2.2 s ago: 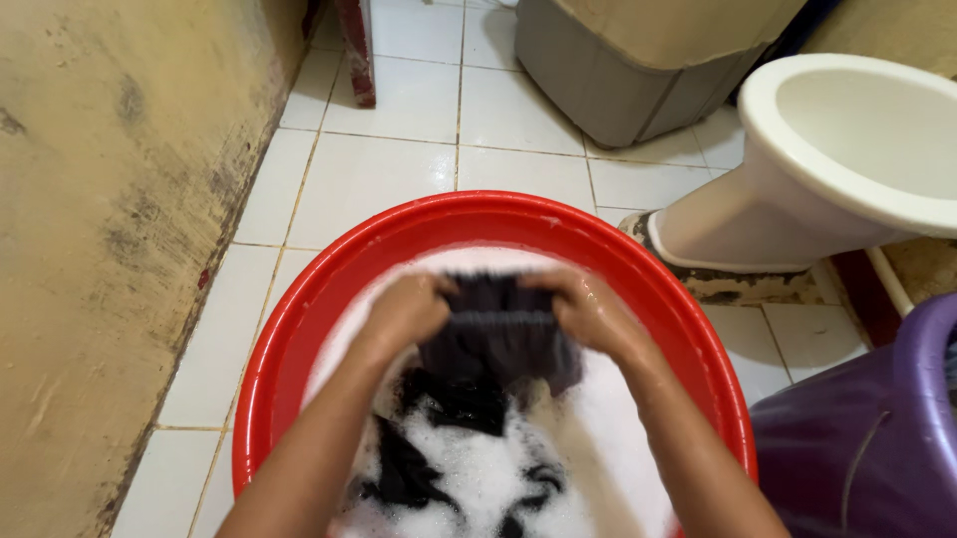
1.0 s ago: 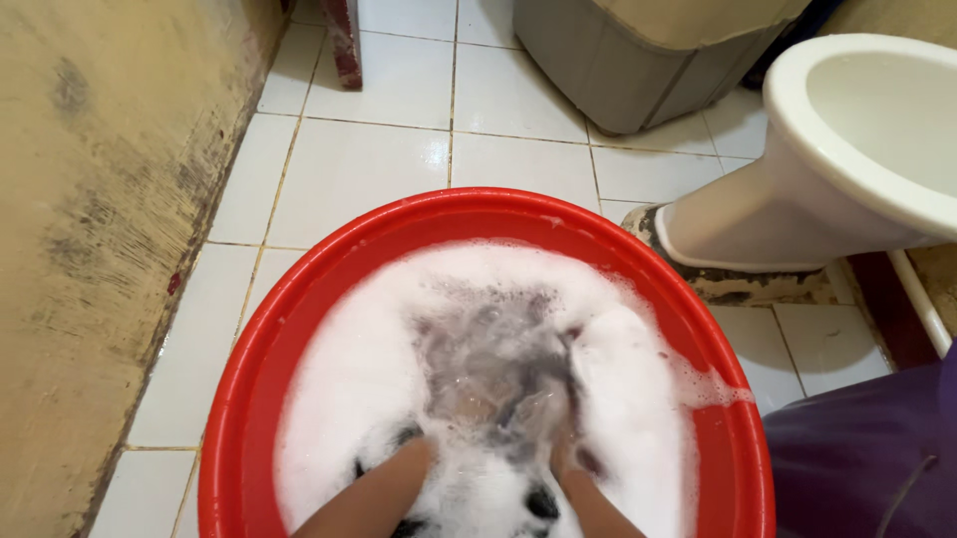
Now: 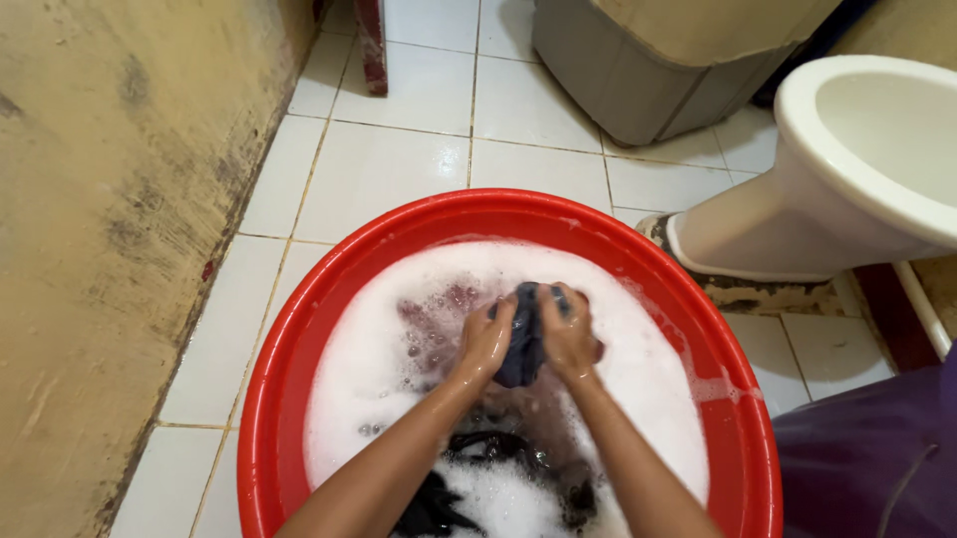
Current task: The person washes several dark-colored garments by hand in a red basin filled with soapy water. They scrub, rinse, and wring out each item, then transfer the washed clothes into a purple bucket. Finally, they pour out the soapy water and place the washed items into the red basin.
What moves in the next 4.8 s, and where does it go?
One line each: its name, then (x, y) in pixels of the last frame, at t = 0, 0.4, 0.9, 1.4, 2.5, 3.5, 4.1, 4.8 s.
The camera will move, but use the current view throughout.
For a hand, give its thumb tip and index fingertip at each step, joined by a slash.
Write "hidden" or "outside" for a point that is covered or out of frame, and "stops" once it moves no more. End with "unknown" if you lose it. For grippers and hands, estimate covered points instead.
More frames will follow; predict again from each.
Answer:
dark gray garment: (522, 335) (511, 318) (525, 336) (621, 322) (607, 360) outside stops
black drawstring shorts: (471, 475) (471, 475) (471, 475) (471, 475) (471, 475) hidden (517, 443) (465, 405)
left hand: (508, 296)/(507, 307) (506, 374)/(515, 325) (509, 406)/(486, 321) (623, 337)/(615, 294) (645, 426)/(637, 437) outside (474, 443)/(455, 411) (480, 412)/(447, 335)
right hand: (539, 288)/(535, 296) (535, 383)/(542, 375) (537, 331)/(542, 314) (634, 318)/(593, 299) (563, 350)/(550, 352) (518, 379)/(520, 365) (463, 412)/(474, 385) (521, 371)/(537, 341)

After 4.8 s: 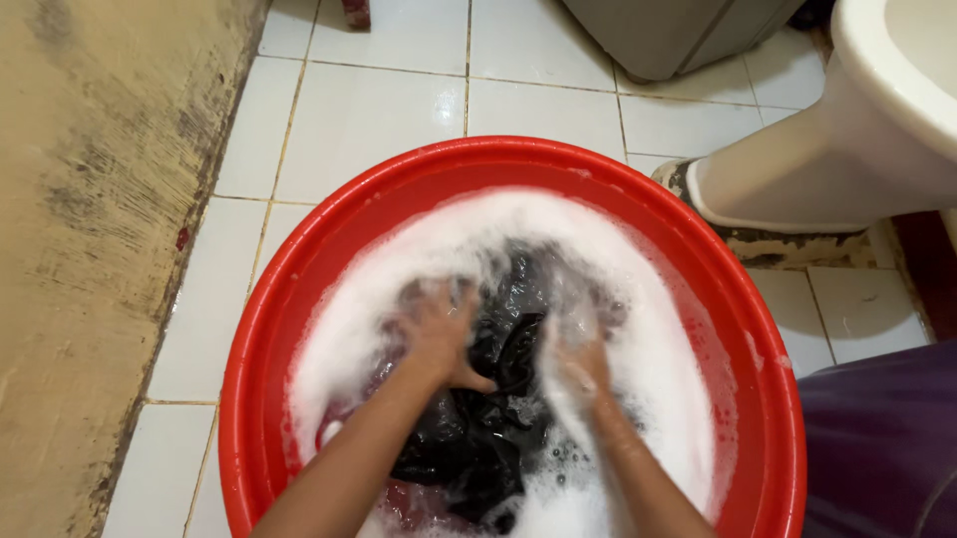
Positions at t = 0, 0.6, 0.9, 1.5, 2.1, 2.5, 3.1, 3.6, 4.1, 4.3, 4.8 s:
black drawstring shorts: (486, 389) (492, 359) (489, 366) (505, 359) (541, 339) (510, 348) (490, 385) (613, 470) (605, 537) (602, 448) (741, 520)
left hand: (496, 380)/(458, 300) (474, 325)/(461, 291) (472, 487)/(460, 379) (465, 445)/(455, 326) (497, 395)/(503, 367) (442, 309)/(484, 268) (512, 451)/(507, 387) (519, 341)/(521, 337) (557, 324)/(564, 341) (626, 423)/(590, 417) (619, 311)/(571, 296)
right hand: (538, 336)/(554, 304) (556, 304)/(567, 289) (551, 395)/(537, 349) (571, 315)/(575, 314) (501, 389)/(519, 346) (559, 362)/(556, 348) (544, 421)/(547, 372) (621, 339)/(577, 304) (575, 320)/(571, 330) (512, 366)/(508, 377) (610, 279)/(599, 288)

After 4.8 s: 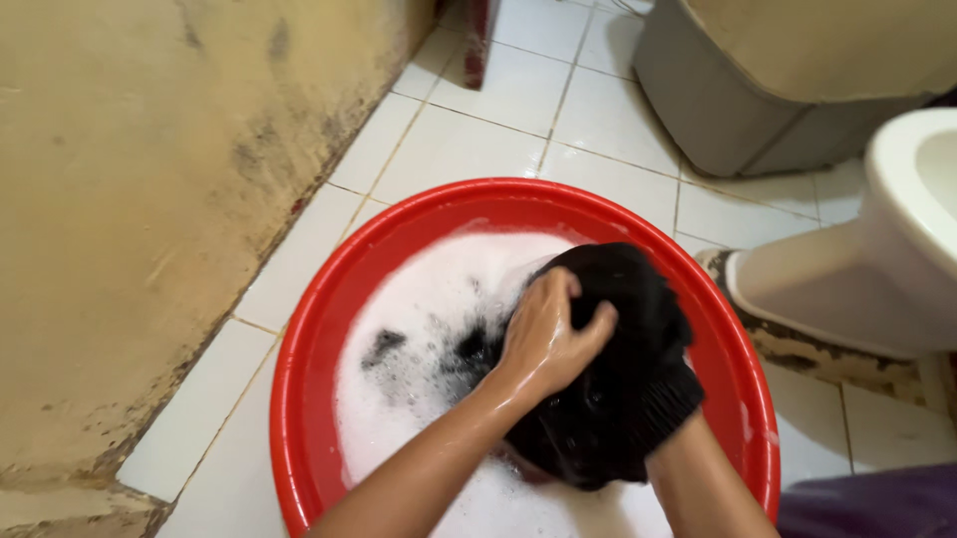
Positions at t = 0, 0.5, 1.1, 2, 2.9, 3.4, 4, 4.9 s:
black drawstring shorts: (606, 366) (554, 371) (590, 365) (582, 393) (573, 344) (547, 355) (544, 371) (618, 359)
left hand: (605, 318)/(570, 301) (681, 412)/(689, 393) (669, 432)/(650, 432) (546, 379)/(543, 348) (502, 340)/(496, 367) (477, 307)/(486, 315) (558, 326)/(574, 314) (614, 300)/(617, 296)
right hand: (614, 311)/(603, 317) (574, 366)/(563, 372) (594, 355)/(581, 360) (556, 364)/(544, 362) (525, 372)/(535, 340) (623, 346)/(624, 344) (582, 363)/(567, 362) (591, 359)/(580, 342)

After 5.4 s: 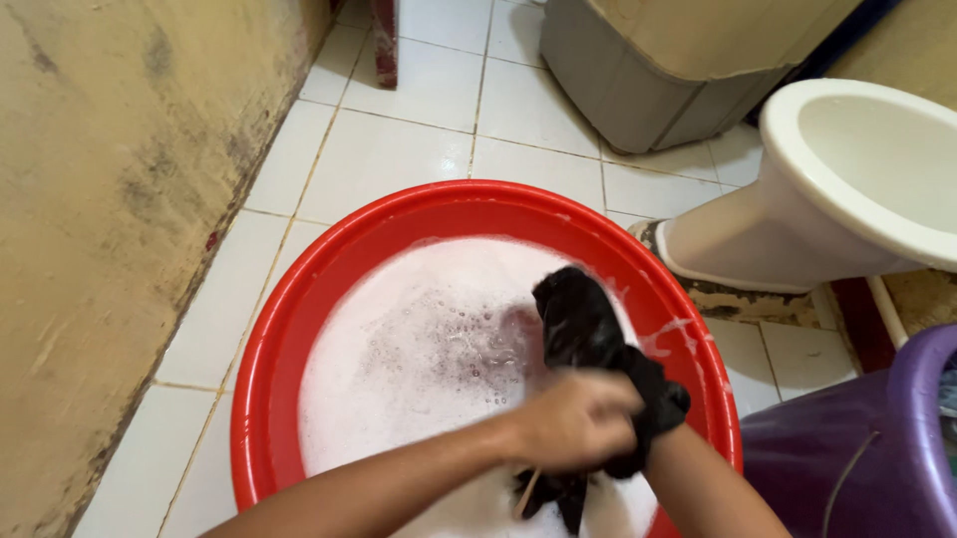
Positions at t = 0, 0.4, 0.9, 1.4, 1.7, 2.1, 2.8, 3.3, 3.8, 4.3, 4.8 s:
black drawstring shorts: (598, 366) (601, 356) (513, 373) (509, 333) (473, 356) (480, 339) (489, 336) (492, 350) (458, 334) (467, 426) (472, 431)
left hand: (626, 440)/(634, 427) (582, 401)/(573, 359) (388, 313)/(385, 317) (425, 239)/(448, 243) (454, 268)/(456, 265) (467, 424)/(452, 363) (419, 300)/(396, 287) (458, 345)/(430, 320) (399, 284)/(419, 297) (435, 365)/(442, 319) (469, 398)/(464, 367)
right hand: (556, 305)/(551, 274) (562, 312)/(567, 276) (608, 363)/(613, 337) (669, 294)/(690, 278) (572, 363)/(583, 336) (486, 392)/(504, 354) (568, 352)/(575, 345) (472, 413)/(486, 362) (558, 392)/(562, 377) (512, 369)/(510, 342) (484, 362)/(486, 346)

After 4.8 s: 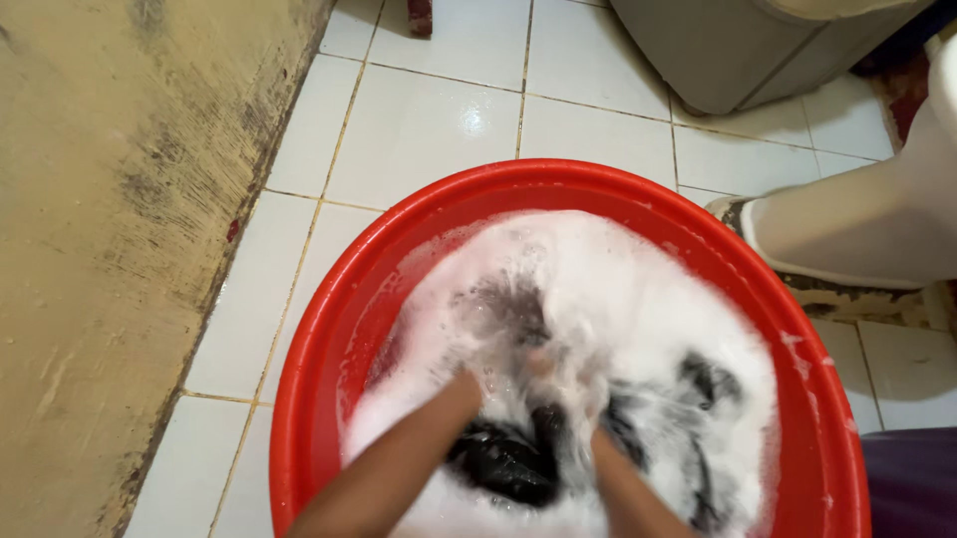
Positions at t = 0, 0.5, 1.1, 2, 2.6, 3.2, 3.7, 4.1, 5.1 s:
black drawstring shorts: (526, 441) (519, 399) (536, 373) (537, 386) (535, 439) (573, 397) (567, 397) (559, 364) (616, 338)
left hand: (524, 405)/(517, 366) (502, 384)/(476, 328) (527, 458)/(528, 374) (533, 420)/(509, 374) (567, 468)/(553, 359) (554, 433)/(550, 350) (564, 450)/(556, 377) (540, 394)/(525, 298) (537, 446)/(509, 349)
right hand: (541, 364)/(543, 345) (572, 321)/(571, 308) (551, 397)/(563, 366) (527, 398)/(546, 370) (630, 404)/(633, 374) (610, 374)/(622, 351) (564, 388)/(581, 371) (612, 356)/(639, 341) (632, 302)/(629, 291)

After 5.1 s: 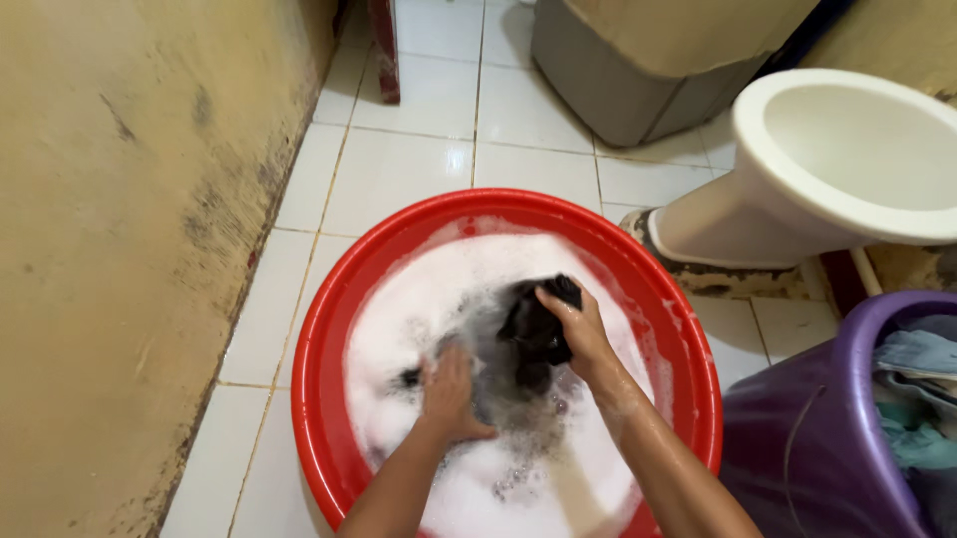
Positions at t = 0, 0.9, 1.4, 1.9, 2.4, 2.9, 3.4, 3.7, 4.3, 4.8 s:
black drawstring shorts: (535, 326) (547, 297) (542, 277) (557, 344) (559, 290) (565, 325) (616, 334) (573, 316) (593, 344) (553, 380)
left hand: (497, 431)/(470, 355) (528, 235)/(555, 234) (517, 232)/(534, 226) (540, 323)/(549, 317) (546, 257)/(547, 243) (539, 309)/(541, 295) (530, 382)/(546, 361) (511, 282)/(522, 277) (638, 417)/(654, 409) (595, 450)/(616, 438)
right hand: (541, 297)/(543, 292) (545, 348)/(539, 340) (564, 342)/(528, 332) (621, 318)/(571, 303) (572, 336)/(534, 325) (653, 343)/(592, 315) (707, 289)/(658, 260) (655, 279)/(625, 269) (575, 313)/(559, 312) (532, 315)/(546, 324)

